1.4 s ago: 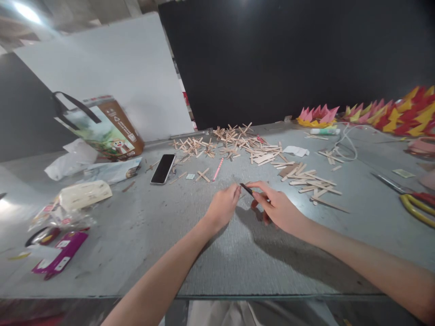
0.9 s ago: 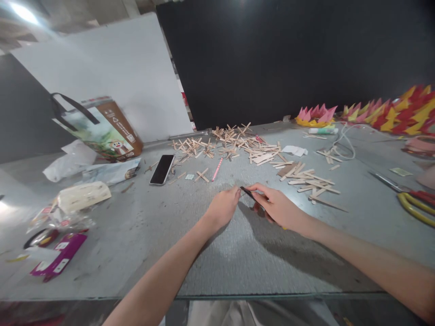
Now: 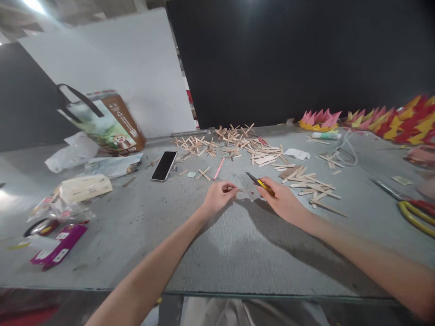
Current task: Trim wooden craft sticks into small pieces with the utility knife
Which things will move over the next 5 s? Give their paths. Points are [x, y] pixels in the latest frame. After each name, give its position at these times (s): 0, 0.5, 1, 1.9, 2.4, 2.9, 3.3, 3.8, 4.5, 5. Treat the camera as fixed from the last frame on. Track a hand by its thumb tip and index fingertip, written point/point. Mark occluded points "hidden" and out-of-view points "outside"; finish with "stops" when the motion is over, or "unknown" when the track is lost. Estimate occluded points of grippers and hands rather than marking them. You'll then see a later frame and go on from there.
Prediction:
yellow utility knife: [262, 184] [240, 160] [239, 167] [233, 164] [234, 165] [233, 165] [234, 165] [234, 165] [234, 167] [232, 169]
wooden craft stick: [238, 190] [226, 169] [219, 169] [223, 163] [220, 161] [221, 164] [221, 164] [222, 162] [222, 167] [221, 167]
left hand: [238, 190]/[237, 192] [229, 163]/[228, 167] [218, 157]/[221, 164] [227, 164]/[225, 159] [225, 162]/[221, 159] [226, 163]/[222, 156] [225, 163]/[223, 156] [225, 162]/[224, 156] [226, 168]/[224, 160] [226, 170]/[219, 157]
right hand: [258, 188]/[258, 190] [241, 160]/[236, 163] [242, 170]/[233, 163] [240, 165]/[228, 164] [239, 164]/[229, 164] [238, 164]/[228, 164] [237, 164]/[228, 164] [237, 164]/[229, 164] [238, 166]/[227, 167] [238, 167]/[227, 168]

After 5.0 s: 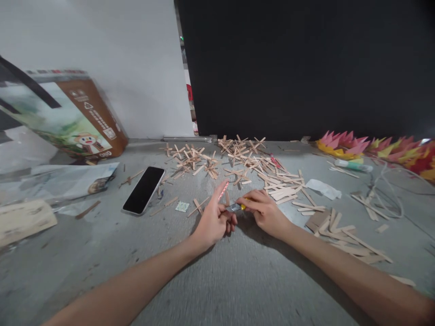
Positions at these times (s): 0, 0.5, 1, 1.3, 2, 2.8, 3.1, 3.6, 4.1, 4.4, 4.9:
yellow utility knife: [243, 207] [243, 208] [244, 207] [245, 207] [245, 203] stops
left hand: [235, 211]/[224, 184] [235, 213]/[233, 195] [233, 214]/[235, 195] [232, 216]/[233, 197] [242, 210]/[232, 194] [241, 205]/[230, 191] [240, 205]/[230, 190] [240, 208]/[226, 185] [240, 206]/[228, 188] stops
right hand: [251, 205]/[235, 204] [250, 206]/[235, 204] [252, 206]/[236, 205] [251, 205]/[236, 204] [252, 204]/[237, 203] [255, 200]/[238, 194] stops

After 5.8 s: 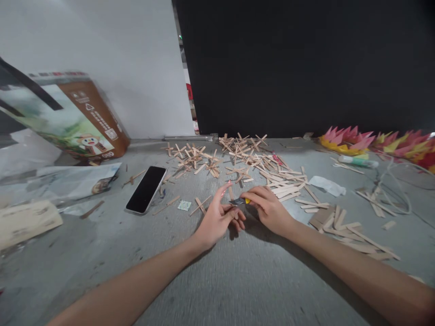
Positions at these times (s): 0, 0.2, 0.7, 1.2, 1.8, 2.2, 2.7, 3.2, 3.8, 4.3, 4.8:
wooden craft stick: [232, 197] [231, 197] [232, 198] [232, 198] [233, 200] [233, 201] [232, 202] stops
left hand: [243, 207]/[231, 185] [242, 205]/[232, 185] [242, 204]/[233, 185] [241, 205]/[232, 185] [243, 205]/[235, 187] [243, 208]/[237, 191] [238, 213]/[237, 195] [236, 213]/[236, 196] [238, 214]/[238, 198] stops

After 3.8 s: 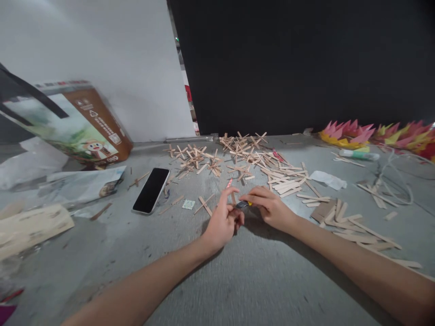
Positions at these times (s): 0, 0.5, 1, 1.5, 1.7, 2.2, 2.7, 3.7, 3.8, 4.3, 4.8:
left hand: [241, 211]/[240, 195] [242, 213]/[242, 197] [241, 214]/[242, 195] [240, 214]/[242, 193] [239, 210]/[238, 191] [240, 211]/[239, 190] [240, 213]/[239, 190] [243, 204]/[231, 182] [244, 203]/[227, 181] [245, 203]/[228, 182] [242, 204]/[231, 184]

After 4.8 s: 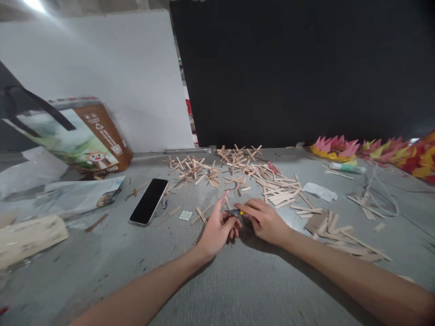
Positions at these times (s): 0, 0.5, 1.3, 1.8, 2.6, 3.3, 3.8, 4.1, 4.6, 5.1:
left hand: [238, 215]/[228, 195] [236, 211]/[229, 199] [236, 212]/[229, 202] [237, 210]/[231, 204] [231, 207]/[227, 207] [230, 205]/[227, 211] [230, 204]/[231, 213] [231, 205]/[232, 215] [235, 208]/[234, 219] [235, 208]/[235, 220]

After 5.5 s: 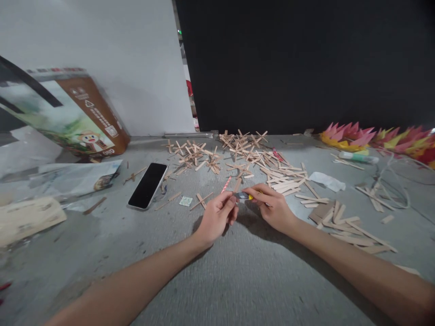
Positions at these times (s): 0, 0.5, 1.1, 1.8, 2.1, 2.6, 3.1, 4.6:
yellow utility knife: [251, 197] [252, 199] [252, 199] [250, 198] [251, 197] [250, 194] [249, 193] [259, 205]
wooden craft stick: [236, 190] [239, 191] [240, 191] [237, 189] [239, 190] [235, 187] [232, 186] [244, 197]
left hand: [237, 196]/[237, 208] [239, 197]/[238, 209] [240, 199]/[239, 211] [237, 196]/[238, 206] [240, 197]/[240, 207] [237, 195]/[238, 203] [235, 193]/[235, 202] [245, 204]/[246, 211]
right hand: [256, 198]/[241, 192] [257, 198]/[241, 193] [258, 198]/[242, 194] [255, 199]/[242, 191] [256, 198]/[241, 192] [254, 196]/[241, 188] [256, 195]/[242, 187] [252, 205]/[247, 204]

